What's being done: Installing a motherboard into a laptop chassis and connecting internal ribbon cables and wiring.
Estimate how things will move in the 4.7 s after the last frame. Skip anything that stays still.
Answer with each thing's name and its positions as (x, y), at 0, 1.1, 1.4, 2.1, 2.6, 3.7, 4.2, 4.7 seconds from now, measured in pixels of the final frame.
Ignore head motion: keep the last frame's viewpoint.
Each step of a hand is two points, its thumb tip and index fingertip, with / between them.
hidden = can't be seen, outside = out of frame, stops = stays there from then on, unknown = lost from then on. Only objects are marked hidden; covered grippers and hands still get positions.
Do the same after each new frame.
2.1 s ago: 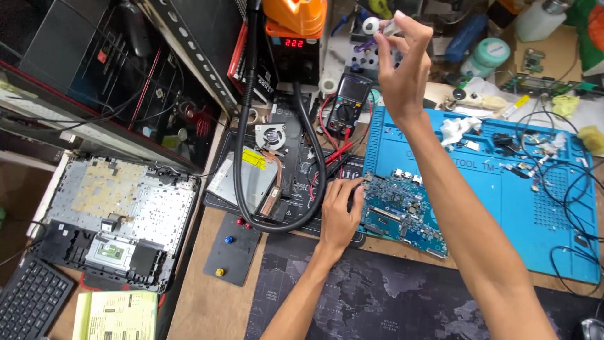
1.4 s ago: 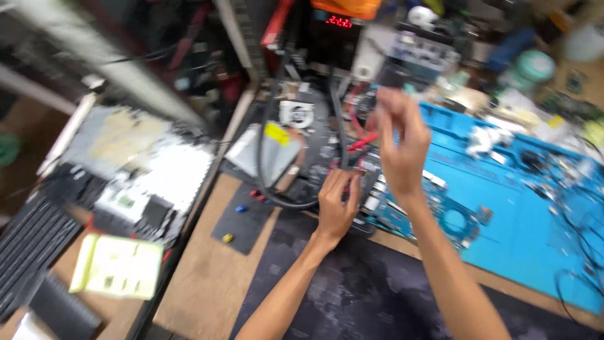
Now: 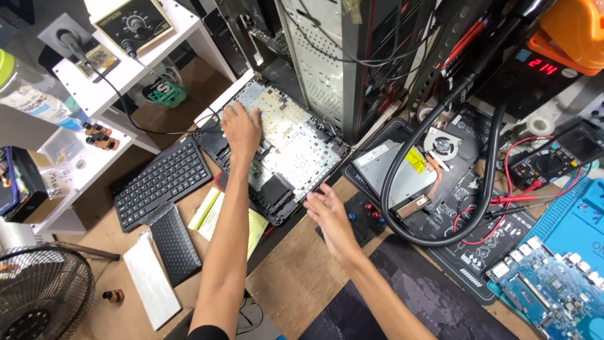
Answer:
black laptop palmrest chassis with metal plate: (274, 149) (283, 155) (294, 165) (344, 213) (447, 270) outside outside outside
blue laptop motherboard: (552, 295) (552, 295) (552, 295) (552, 295) (552, 295) (524, 263) (529, 237) (529, 239)
left hand: (258, 109)/(241, 107) (264, 114)/(251, 111) (260, 107)/(250, 107) (272, 140)/(258, 155) (374, 187)/(375, 191) (521, 282)/(514, 253) (475, 209)/(475, 214) (460, 209)/(462, 213)
right hand: (307, 195)/(324, 184) (306, 197)/(323, 180) (314, 210)/(330, 187) (414, 270)/(447, 241) (595, 327)/(578, 318) outside outside outside

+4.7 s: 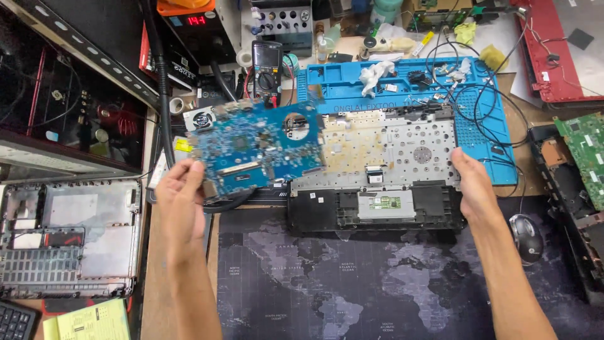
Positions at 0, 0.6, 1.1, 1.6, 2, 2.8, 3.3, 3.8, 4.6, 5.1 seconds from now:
blue laptop motherboard: (257, 146) (337, 135) (344, 133) (332, 142) (331, 149) stops
left hand: (201, 164)/(204, 165) (291, 139)/(292, 141) (298, 134)/(298, 135) (286, 146)/(280, 140) (287, 156)/(281, 145) (286, 155)/(281, 144) (287, 156)/(283, 147) (287, 159)/(284, 149) (285, 157)/(281, 145) (283, 157)/(280, 145)
right hand: (455, 148)/(449, 150) (439, 157)/(445, 150) (421, 147)/(433, 128) (383, 138)/(391, 118) (381, 142)/(388, 124) (382, 140)/(387, 122) (383, 142)/(387, 124) (383, 145)/(387, 129) stops

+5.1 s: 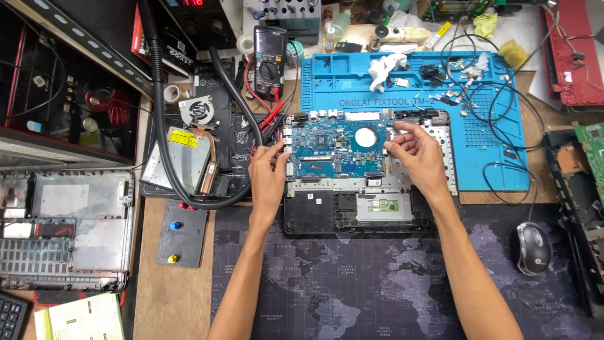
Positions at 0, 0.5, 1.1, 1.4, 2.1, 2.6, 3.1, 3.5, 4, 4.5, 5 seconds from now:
black laptop palmrest chassis with metal plate: (370, 175) (367, 177) (377, 182) stops
blue laptop motherboard: (337, 145) (335, 147) (343, 156) stops
black precision screwdriver with blue cap: hidden hidden hidden hidden hidden (254, 18) (264, 14) (470, 77) (480, 82) (489, 80) (491, 80)
crumpled white tissue: (385, 69) (385, 69) (385, 69) (385, 69) (385, 69) (385, 69) (385, 69) (385, 69) (385, 69) (387, 67) (395, 51)
left hand: (284, 154)/(281, 140) (295, 167)/(286, 145) (300, 166)/(296, 145) (299, 169)/(298, 151) (289, 138)/(292, 123) (281, 134)/(286, 122) (283, 135)/(288, 122) (289, 135)/(295, 124) (313, 122)/(317, 112) (380, 98)/(383, 89) (380, 78)/(387, 68)
right hand: (385, 146)/(396, 125) (440, 154)/(451, 137) (451, 166)/(459, 155) (453, 168)/(462, 157) (377, 119)/(382, 128) (254, 27)/(248, 10) (259, 21)/(256, 7) (474, 75)/(487, 67) (485, 80)/(494, 70) (495, 79)/(505, 68) (499, 78)/(509, 67)

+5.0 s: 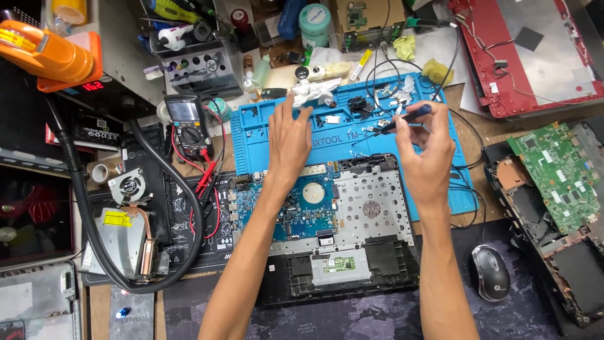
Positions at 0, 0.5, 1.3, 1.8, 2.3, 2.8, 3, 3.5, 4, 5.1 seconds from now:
black precision screwdriver with blue cap: (396, 124) (397, 121) (396, 121) (396, 124) (325, 169) (317, 172) (316, 174) (335, 191) (376, 238) (353, 250)
tiny screw: hidden hidden hidden hidden (267, 191) (258, 200) (258, 201) (267, 219) (321, 251) hidden
left hand: (304, 123)/(310, 112) (319, 125)/(330, 117) (339, 119)/(346, 116) (305, 156)/(302, 156) (262, 198)/(264, 199) (250, 203)/(252, 204) (252, 204)/(255, 205) (263, 215)/(267, 218) (325, 245)/(319, 218) (334, 254)/(324, 225)
right hand: (404, 121)/(409, 110) (403, 118)/(411, 106) (405, 117)/(412, 106) (409, 116)/(420, 107) (342, 160)/(354, 145) (335, 165)/(346, 149) (333, 166)/(343, 151) (356, 184)/(368, 167) (388, 237)/(426, 229) (354, 248)/(367, 246)

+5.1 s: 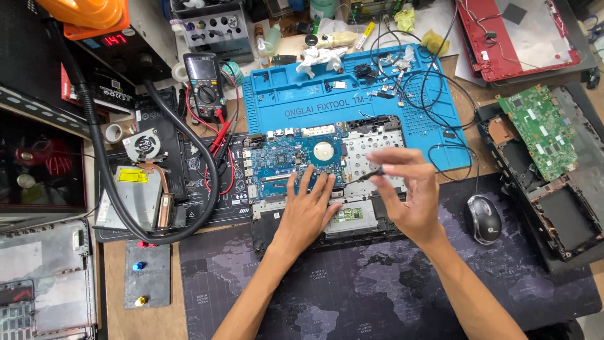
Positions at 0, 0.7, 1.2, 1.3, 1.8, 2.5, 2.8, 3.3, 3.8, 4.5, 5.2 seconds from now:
black precision screwdriver with blue cap: (371, 175) (371, 177) (371, 174) (372, 172) (378, 163) (360, 172) (359, 165) (387, 157) (380, 156) (381, 158) (278, 128)
left hand: (343, 204)/(333, 178) (343, 192)/(337, 171) (344, 83)/(347, 82) (338, 80)/(348, 80) (345, 79)/(350, 80) (274, 136)/(272, 150) (284, 147)/(288, 153) (299, 155)/(303, 152) (303, 154)/(312, 153) (306, 157)/(313, 162) (242, 167)/(242, 157)
right hand: (371, 175)/(384, 168) (371, 179)/(386, 175) (371, 186)/(383, 174) (368, 185)/(386, 171) (374, 177)/(394, 159) (367, 182)/(373, 168) (362, 170)/(375, 150) (411, 159)/(458, 162) (399, 157)/(444, 163) (395, 156)/(445, 164) (280, 133)/(295, 113)

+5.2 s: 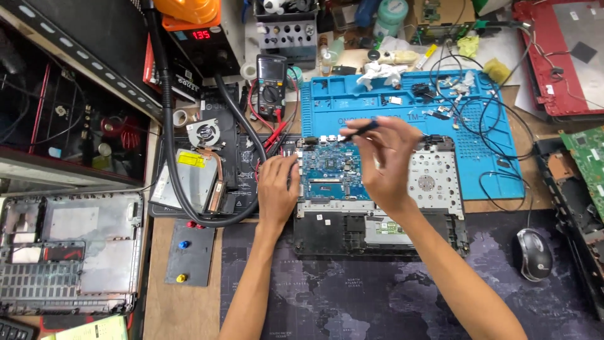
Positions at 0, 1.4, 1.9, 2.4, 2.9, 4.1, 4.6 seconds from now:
black precision screwdriver with blue cap: (356, 132) (289, 111) (293, 118) (283, 120) (260, 39) (291, 40) hidden
left hand: (297, 166)/(298, 157) (293, 166)/(297, 157) (287, 173)/(297, 158) stops
right hand: (355, 137)/(379, 120) (288, 116)/(290, 105) (290, 119)/(298, 109) (286, 121)/(285, 112) (266, 44)/(269, 40) (287, 35)/(291, 33) (390, 33)/(390, 30)

